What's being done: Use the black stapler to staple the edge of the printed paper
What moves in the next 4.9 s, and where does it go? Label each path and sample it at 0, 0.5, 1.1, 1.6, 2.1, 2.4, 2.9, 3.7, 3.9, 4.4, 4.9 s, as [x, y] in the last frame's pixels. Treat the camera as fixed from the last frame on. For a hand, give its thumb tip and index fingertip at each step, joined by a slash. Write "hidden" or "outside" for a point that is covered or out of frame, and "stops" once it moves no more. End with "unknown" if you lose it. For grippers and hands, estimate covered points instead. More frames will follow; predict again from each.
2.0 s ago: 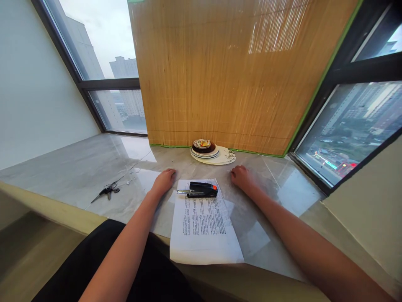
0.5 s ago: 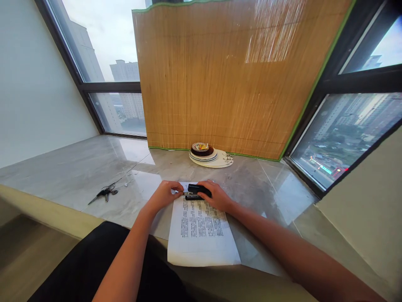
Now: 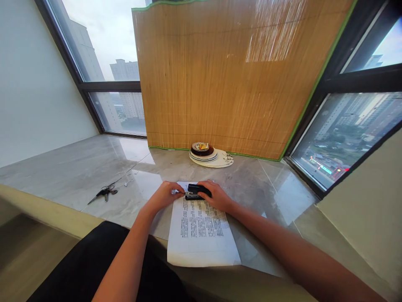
black stapler with orange button: [199, 192] [200, 192] [200, 194] [241, 198] [243, 215] [235, 214] [231, 211] [229, 211] [240, 215] [196, 182] [225, 192]
printed white paper: [202, 225] [202, 225] [202, 225] [200, 217] [196, 213] [198, 212] [196, 211] [196, 211] [196, 212] [195, 215] [231, 227]
left hand: [183, 194]/[186, 195] [176, 195]/[179, 197] [189, 194]/[187, 194] [197, 208]/[200, 195] [194, 203]/[196, 192] [197, 205]/[202, 197] [202, 223]/[217, 223] [202, 224]/[217, 223] [202, 224]/[216, 224] [178, 178]/[180, 180] [181, 182]/[184, 184]
right hand: [199, 193]/[196, 186] [201, 192]/[197, 186] [202, 193]/[198, 185] [240, 197]/[235, 190] [243, 218]/[232, 207] [235, 219]/[225, 205] [234, 211]/[222, 205] [234, 215]/[218, 211] [242, 214]/[232, 204] [195, 184]/[192, 175] [222, 191]/[222, 183]

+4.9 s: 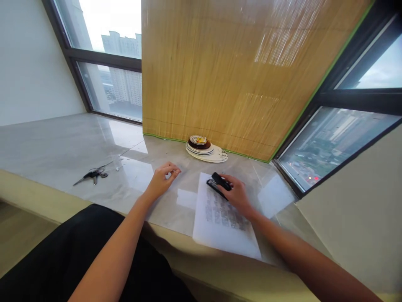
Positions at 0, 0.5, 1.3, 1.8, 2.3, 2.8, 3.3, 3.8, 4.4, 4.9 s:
black stapler with orange button: [219, 185] [232, 191] [172, 179] [200, 186] [196, 182] stops
printed white paper: [224, 216] [239, 221] [171, 206] [201, 215] [198, 215] stops
left hand: [179, 171]/[181, 173] [177, 168]/[180, 171] [152, 158]/[155, 162] [184, 192]/[186, 180] [182, 190]/[185, 182] [182, 190]/[184, 185] [170, 166]/[176, 169] [174, 171]/[181, 173] [174, 175]/[179, 173] [174, 171]/[173, 166]
right hand: [217, 184]/[217, 176] [221, 178]/[218, 174] [169, 168]/[165, 164] [202, 168]/[197, 168] [202, 184]/[199, 175] [210, 173]/[208, 180] [201, 183]/[199, 179] [200, 191]/[193, 193] [200, 193]/[193, 193] [199, 182]/[201, 178]

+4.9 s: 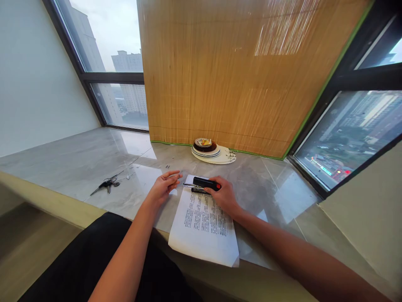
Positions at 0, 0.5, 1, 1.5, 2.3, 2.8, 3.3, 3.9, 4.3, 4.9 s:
black stapler with orange button: [205, 185] [204, 187] [204, 187] [204, 187] [202, 187] [201, 189] [202, 188] [202, 188] [202, 189] [204, 195]
short strip of metal staples: hidden [195, 198] hidden hidden [237, 173] stops
short strip of metal staples: [168, 167] [168, 167] hidden hidden hidden hidden [181, 186] [181, 187] [181, 187] hidden
left hand: [180, 177]/[179, 172] [196, 200]/[190, 193] [180, 175]/[181, 176] [166, 177]/[172, 175] [187, 183]/[186, 175] [191, 192]/[192, 185] [189, 191]/[191, 190] [186, 189]/[187, 187] [188, 191]/[189, 190] [192, 194]/[194, 187]
right hand: [205, 186]/[207, 182] [197, 204]/[193, 200] [212, 184]/[208, 183] [237, 174]/[237, 175] [201, 191]/[195, 180] [201, 192]/[195, 181] [201, 192]/[195, 181] [201, 192]/[195, 181] [201, 192]/[195, 181] [200, 196]/[196, 184]

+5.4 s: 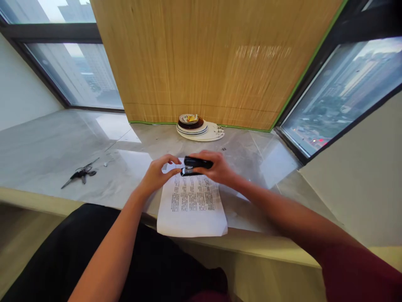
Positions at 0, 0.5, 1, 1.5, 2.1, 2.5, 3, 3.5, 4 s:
black stapler with orange button: [197, 165] [237, 183] [231, 186] [229, 189] [226, 190] [221, 192] [241, 180] [177, 159] [216, 162]
printed white paper: [192, 200] [190, 190] [192, 187] [190, 186] [190, 187] [190, 187] [190, 188] [189, 190] [230, 196]
left hand: [182, 172]/[181, 165] [188, 184]/[191, 172] [195, 191]/[203, 185] [201, 206]/[218, 203] [201, 206]/[217, 202] [201, 207]/[216, 202] [201, 208]/[215, 198] [146, 156]/[154, 160] [150, 157]/[158, 162]
right hand: [193, 170]/[188, 158] [235, 186]/[223, 177] [225, 190]/[213, 176] [222, 192]/[210, 183] [220, 193]/[208, 187] [218, 194]/[212, 192] [244, 181]/[234, 176] [175, 163]/[177, 160] [219, 159]/[218, 159]

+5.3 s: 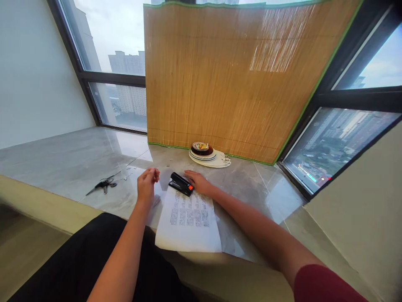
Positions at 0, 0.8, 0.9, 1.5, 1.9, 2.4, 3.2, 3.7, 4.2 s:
black stapler with orange button: [181, 184] [196, 185] stops
printed white paper: [188, 216] [212, 210] stops
left hand: [156, 170]/[159, 174] [185, 194]/[185, 184] [184, 193]/[185, 186] [185, 196]/[185, 191] stops
right hand: [189, 181]/[182, 177] [203, 191]/[200, 184] [205, 190]/[201, 183] [207, 182]/[204, 180] [211, 177]/[207, 184] [211, 178]/[208, 186] [210, 179]/[218, 187] [209, 181]/[218, 188] [208, 180]/[215, 190]

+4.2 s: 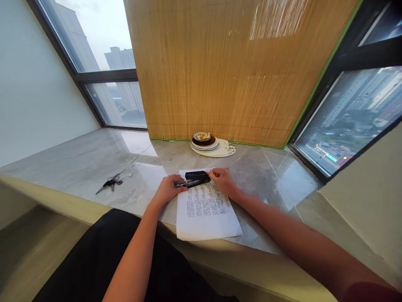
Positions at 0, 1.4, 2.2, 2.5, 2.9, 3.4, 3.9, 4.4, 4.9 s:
black stapler with orange button: [197, 178] [200, 177] [195, 182] [197, 177] [204, 172] [202, 177] stops
short strip of metal staples: hidden [178, 174] [178, 175] [177, 175] [181, 175] [185, 179] [188, 182] [191, 186] [193, 189]
left hand: [187, 188]/[186, 183] [170, 187]/[179, 173] [171, 188]/[182, 173] [172, 187]/[181, 173] [179, 180]/[185, 175] [185, 183]/[189, 179] [186, 184]/[188, 183] [190, 188]/[190, 186] [193, 191]/[192, 191]
right hand: [210, 171]/[218, 180] [204, 181]/[203, 177] [202, 191]/[198, 194] [206, 180]/[202, 183] [205, 175]/[210, 173] [202, 180]/[208, 177] [201, 181]/[206, 177] [200, 183]/[202, 179] [198, 191]/[195, 194]

